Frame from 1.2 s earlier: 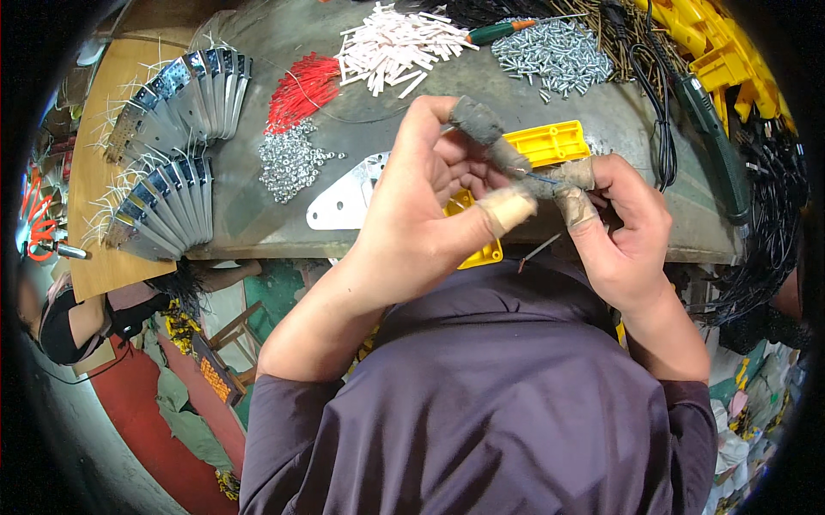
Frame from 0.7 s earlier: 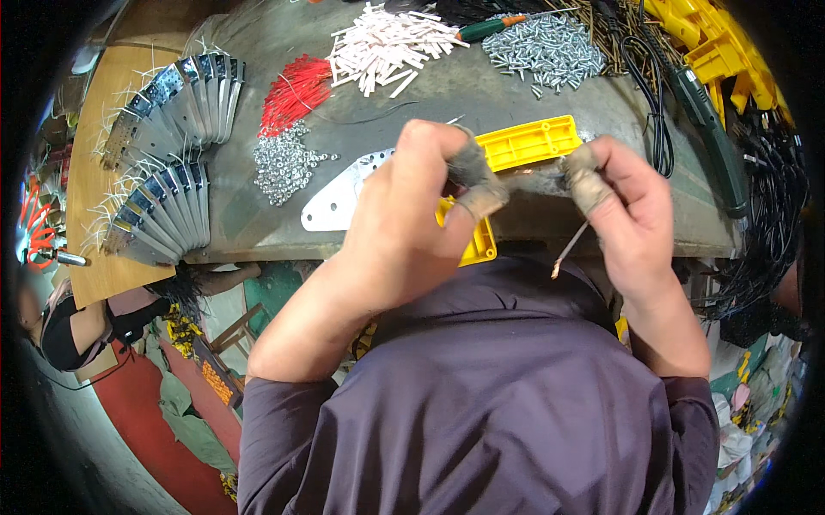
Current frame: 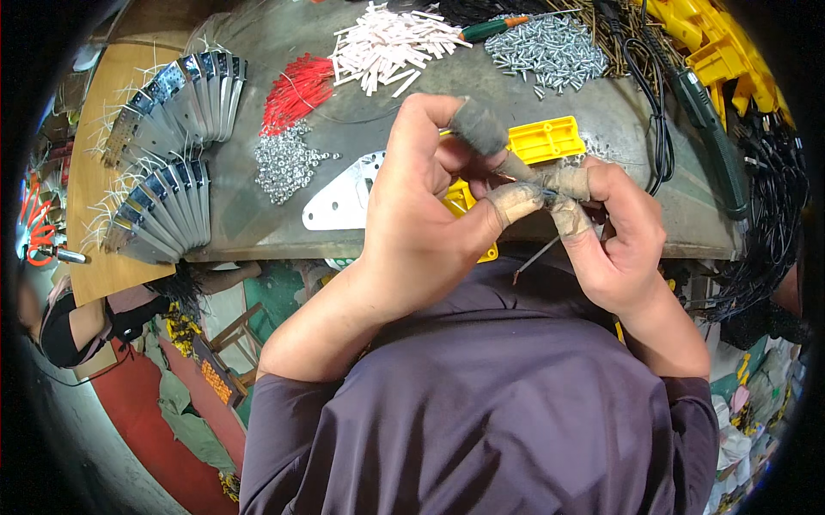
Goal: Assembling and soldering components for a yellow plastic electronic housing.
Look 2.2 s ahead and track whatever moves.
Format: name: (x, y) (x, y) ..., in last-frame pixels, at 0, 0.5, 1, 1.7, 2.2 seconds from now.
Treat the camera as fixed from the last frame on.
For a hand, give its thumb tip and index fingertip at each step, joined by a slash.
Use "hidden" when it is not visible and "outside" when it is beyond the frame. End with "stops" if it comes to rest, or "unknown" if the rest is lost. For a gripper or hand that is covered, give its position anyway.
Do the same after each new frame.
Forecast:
black power cord with stripped blue and brown wires: (550, 196) (570, 187) (550, 200) (556, 221) (548, 198)
left hand: (530, 206)/(477, 129) (511, 209)/(475, 133) (504, 215)/(507, 159) (521, 227)/(549, 208) (539, 231)/(480, 120)
right hand: (558, 207)/(567, 193) (584, 191)/(564, 186) (560, 206)/(554, 195) (562, 207)/(539, 222) (575, 192)/(531, 184)

